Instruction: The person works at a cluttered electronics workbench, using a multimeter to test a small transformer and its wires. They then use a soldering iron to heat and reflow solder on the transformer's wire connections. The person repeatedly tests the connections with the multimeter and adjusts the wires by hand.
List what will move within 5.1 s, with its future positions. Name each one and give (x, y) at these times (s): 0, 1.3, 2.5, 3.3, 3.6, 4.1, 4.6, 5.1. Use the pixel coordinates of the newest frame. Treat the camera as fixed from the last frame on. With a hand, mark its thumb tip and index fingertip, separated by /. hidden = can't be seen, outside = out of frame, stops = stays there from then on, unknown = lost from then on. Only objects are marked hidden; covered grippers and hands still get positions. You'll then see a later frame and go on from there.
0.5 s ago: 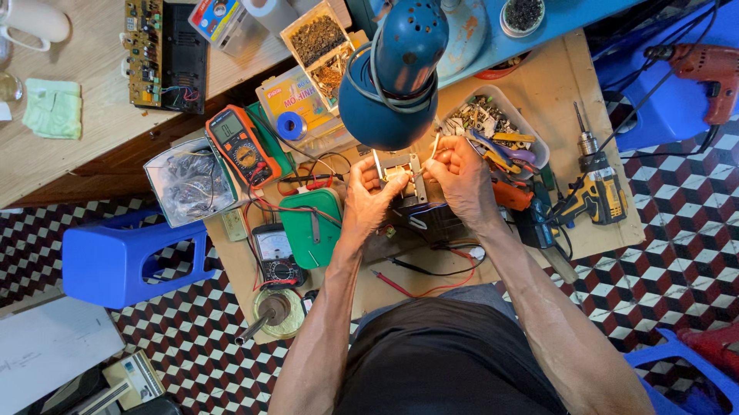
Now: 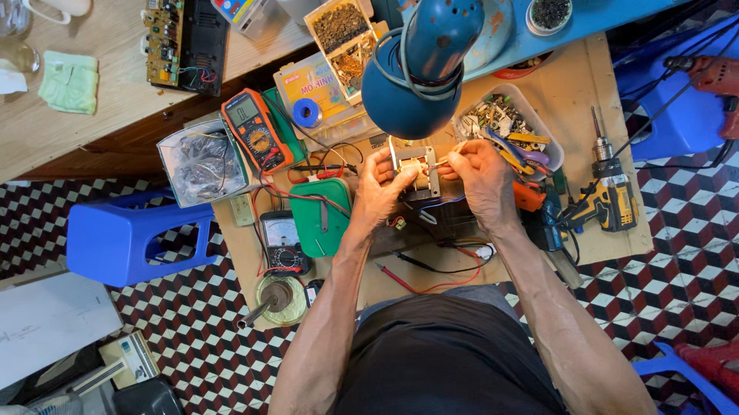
small transformer with wires: (416, 172) (409, 168) (406, 169) (412, 165) (411, 166) (400, 177) stops
left hand: (411, 171)/(392, 149) (392, 172)/(397, 152) (392, 175)/(395, 158) (405, 172)/(391, 160) (403, 173)/(391, 160) (386, 184)/(389, 167) (382, 178)/(402, 169) (378, 173)/(402, 164)
right hand: (453, 157)/(454, 152) (421, 175)/(426, 164) (429, 171)/(423, 155) (441, 169)/(434, 148) (439, 171)/(431, 151) (441, 173)/(443, 155) (407, 187)/(419, 159) (399, 197)/(419, 155)

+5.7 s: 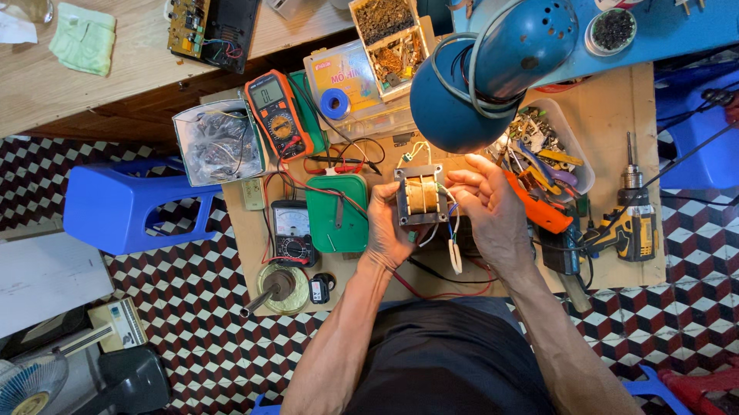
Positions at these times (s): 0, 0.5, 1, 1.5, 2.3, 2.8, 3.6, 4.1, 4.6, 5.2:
left hand: (392, 181)/(427, 178) (402, 178)/(434, 172) (399, 173)/(423, 171) (400, 173)/(418, 168) (407, 178)/(418, 171) (406, 179)/(411, 167) (409, 182)/(415, 167) (413, 184)/(422, 171) (412, 185)/(420, 170) (417, 197)/(418, 183)
right hand: (460, 191)/(468, 158) (466, 208)/(468, 197) (531, 197)/(516, 202) (485, 225)/(485, 216) (504, 205)/(500, 195) (507, 207)/(506, 200) (512, 200)/(498, 185) (496, 194)/(500, 182) (513, 204)/(516, 185) (515, 271)/(534, 240)

